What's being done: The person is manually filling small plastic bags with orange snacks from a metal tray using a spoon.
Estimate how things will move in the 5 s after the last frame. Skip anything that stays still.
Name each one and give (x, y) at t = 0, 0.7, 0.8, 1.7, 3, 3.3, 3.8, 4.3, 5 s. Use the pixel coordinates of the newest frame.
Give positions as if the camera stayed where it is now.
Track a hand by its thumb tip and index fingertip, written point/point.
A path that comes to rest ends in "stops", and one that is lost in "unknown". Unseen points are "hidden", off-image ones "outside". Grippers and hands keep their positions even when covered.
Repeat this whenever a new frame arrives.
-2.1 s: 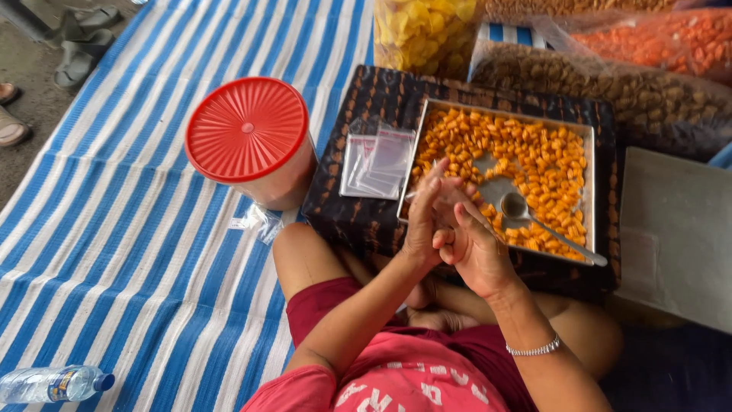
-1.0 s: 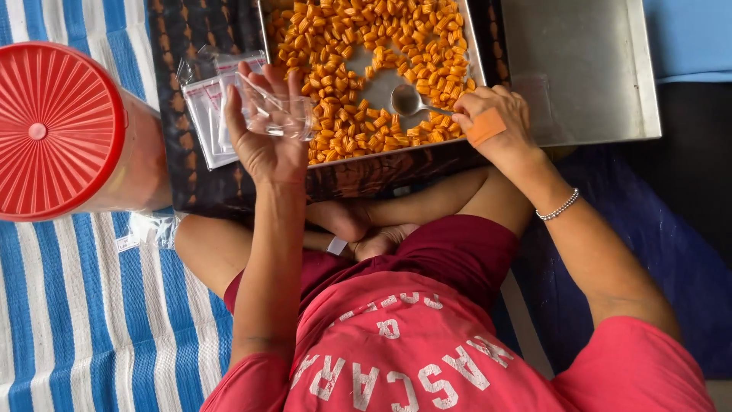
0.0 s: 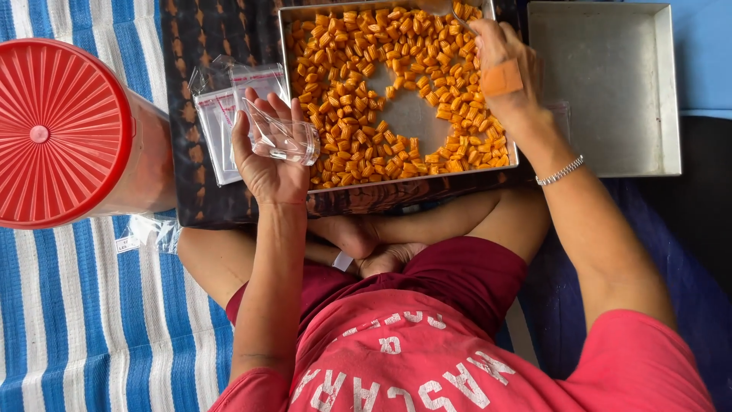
metal spoon: (464, 22) (458, 82) (440, 101) (436, 126) (421, 117) (417, 103) (437, 70) (452, 73) (440, 80)
small clear plastic bag: (281, 136) (285, 139) (281, 138) (345, 106) (354, 101) (367, 105) (391, 97) (413, 112) (392, 101)
left hand: (242, 115)/(246, 91) (247, 123)/(252, 96) (243, 120)/(248, 94) (316, 86)/(323, 62) (335, 81)/(338, 59) (337, 90)/(346, 72) (354, 87)/(372, 62) (378, 89)/(401, 88) (374, 101)/(379, 66)
right hand: (477, 38)/(473, 20) (479, 89)/(471, 86) (458, 108)/(452, 102) (462, 129)/(456, 119) (436, 121)/(433, 112) (429, 95)/(422, 75) (471, 44)/(455, 43) (477, 22)/(455, 30) (475, 64)/(462, 56)

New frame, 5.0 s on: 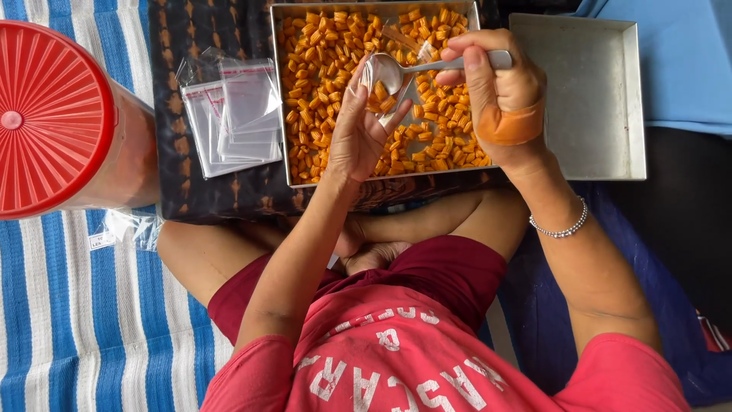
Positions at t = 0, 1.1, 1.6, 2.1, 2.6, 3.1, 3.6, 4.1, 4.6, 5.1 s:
metal spoon: (435, 66) (445, 76) (418, 79) (429, 94) (454, 75) (460, 67) (486, 125) (474, 107) (468, 50) (421, 68)
small clear plastic bag: (381, 92) (369, 92) (373, 101) (378, 103) (364, 98) (360, 99) (319, 72) (340, 75) (360, 97) (365, 95)
left hand: (364, 90)/(368, 56) (366, 97)/(363, 66) (370, 98)/(377, 64) (335, 84)/(390, 70) (367, 101)/(376, 62) (364, 98)/(368, 74) (311, 81)/(316, 52) (305, 79)/(334, 63) (331, 87)/(363, 76) (331, 88)/(357, 80)
right hand: (468, 53)/(456, 45) (492, 73)/(481, 59) (458, 69)/(446, 55) (476, 81)/(462, 70) (506, 79)/(498, 61) (521, 75)/(513, 50) (523, 104)/(509, 94) (528, 90)/(518, 77) (527, 32)/(514, 13) (458, 66)/(449, 44)

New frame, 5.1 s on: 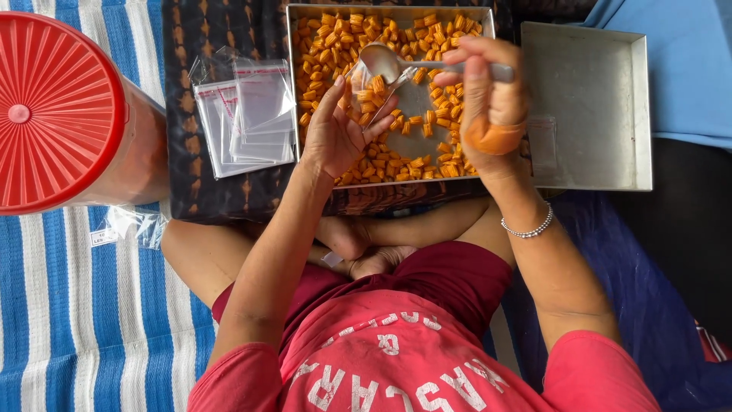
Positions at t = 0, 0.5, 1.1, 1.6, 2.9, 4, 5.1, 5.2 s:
metal spoon: (435, 65) (486, 50) (426, 120) (517, 66) (462, 55) (450, 70) (464, 159) (463, 153)
small clear plastic bag: (373, 93) (361, 80) (349, 68) (360, 77) (366, 83) (366, 86) (340, 56) (346, 54)
left hand: (340, 85)/(365, 78) (345, 92)/(360, 72) (333, 75)/(348, 68) (347, 89)/(357, 64) (355, 101)/(368, 73) (357, 101)/(368, 76) (338, 87)/(333, 63) (342, 86)/(337, 60)
right hand: (472, 64)/(463, 43) (560, 55)/(553, 28) (466, 101)/(453, 92) (594, 51)/(583, 31) (510, 57)/(496, 36) (489, 92)/(473, 70) (488, 172)/(510, 155) (496, 170)/(522, 154)

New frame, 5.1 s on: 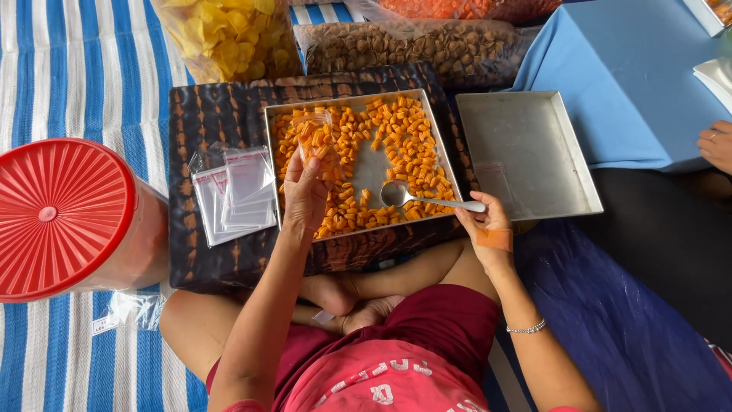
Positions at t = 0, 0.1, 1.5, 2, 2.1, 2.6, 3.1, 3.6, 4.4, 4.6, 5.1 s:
metal spoon: (432, 201) (429, 196) (394, 184) stops
small clear plastic bag: (313, 137) (316, 135) (366, 161) (366, 159) (369, 157) (394, 160) (576, 137) (584, 158) (511, 146) stops
left hand: (314, 161)/(309, 144) (317, 159)/(311, 140) (392, 180)/(370, 135) (386, 182)/(372, 135) (388, 176)/(374, 128) (396, 192)/(380, 125) (375, 166)/(369, 116) (241, 202)/(230, 185) (202, 175)/(214, 175) (200, 171)/(206, 171) (189, 175)/(200, 182)
right hand: (457, 209)/(473, 193) (462, 207)/(481, 190) (378, 191)/(387, 164) (378, 195)/(390, 170) (382, 188)/(398, 158) (383, 182)/(385, 139) (565, 138)/(598, 120) (582, 150)/(609, 149) (497, 103)/(526, 73) (348, 153)/(363, 112) (208, 201)/(204, 136)

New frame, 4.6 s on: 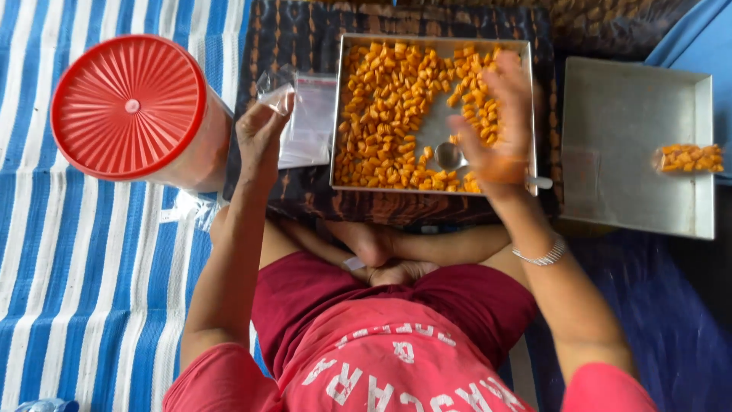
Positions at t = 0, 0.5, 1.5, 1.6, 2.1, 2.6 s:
small clear plastic bag: (277, 98) (292, 102) (317, 69) (329, 79) (344, 102) (344, 113)
left hand: (288, 103)/(292, 104) (277, 105)/(286, 115) (287, 116)/(291, 95) (298, 119)/(298, 99) (349, 114)/(337, 107) (357, 125)/(352, 104)
right hand: (449, 117)/(483, 73) (291, 137)/(298, 66) (348, 70)/(369, 28) (354, 74)/(373, 35) (337, 134)/(358, 89) (352, 138)/(351, 105)

